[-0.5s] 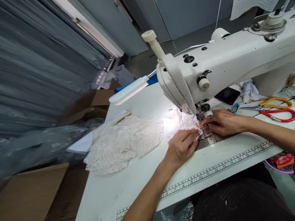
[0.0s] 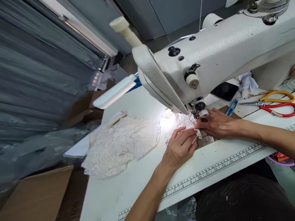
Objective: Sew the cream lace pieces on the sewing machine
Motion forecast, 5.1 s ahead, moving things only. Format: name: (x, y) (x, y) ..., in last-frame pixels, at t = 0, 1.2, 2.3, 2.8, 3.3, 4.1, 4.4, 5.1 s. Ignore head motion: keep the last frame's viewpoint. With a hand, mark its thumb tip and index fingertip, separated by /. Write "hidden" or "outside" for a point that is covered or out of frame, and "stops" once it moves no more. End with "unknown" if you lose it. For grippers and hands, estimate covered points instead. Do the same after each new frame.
cream lace piece: (181, 124) (180, 124) (182, 126) (178, 120) (178, 117) (177, 114) (177, 113) (175, 111)
left hand: (195, 137)/(199, 137) (198, 141)/(197, 137) (182, 125)/(179, 127) (198, 138)/(196, 128) (196, 135)/(194, 125) (193, 127)/(193, 119) stops
right hand: (203, 128)/(195, 129) (206, 135)/(198, 137) (206, 134)/(198, 137) (206, 135)/(198, 137) (206, 133)/(197, 135) (205, 129)/(195, 130) stops

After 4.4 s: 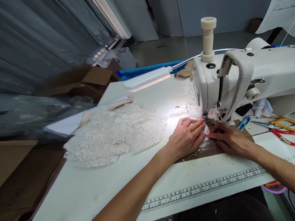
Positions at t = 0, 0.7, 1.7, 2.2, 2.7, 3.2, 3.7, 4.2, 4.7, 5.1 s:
left hand: (205, 133)/(207, 126) (205, 133)/(206, 125) (204, 132)/(207, 128) (206, 128)/(206, 123) (206, 133)/(206, 132) (204, 126)/(205, 128) (205, 129)/(207, 129) (206, 129)/(208, 129) (206, 129)/(208, 131) (206, 132)/(208, 132)
right hand: (216, 137)/(206, 137) (216, 138)/(206, 137) (215, 136)/(205, 132) (215, 134)/(207, 131) (220, 130)/(217, 135) (214, 134)/(207, 127) (216, 136)/(207, 131) (216, 135)/(207, 131) (218, 129)/(208, 128) (216, 133)/(207, 129)

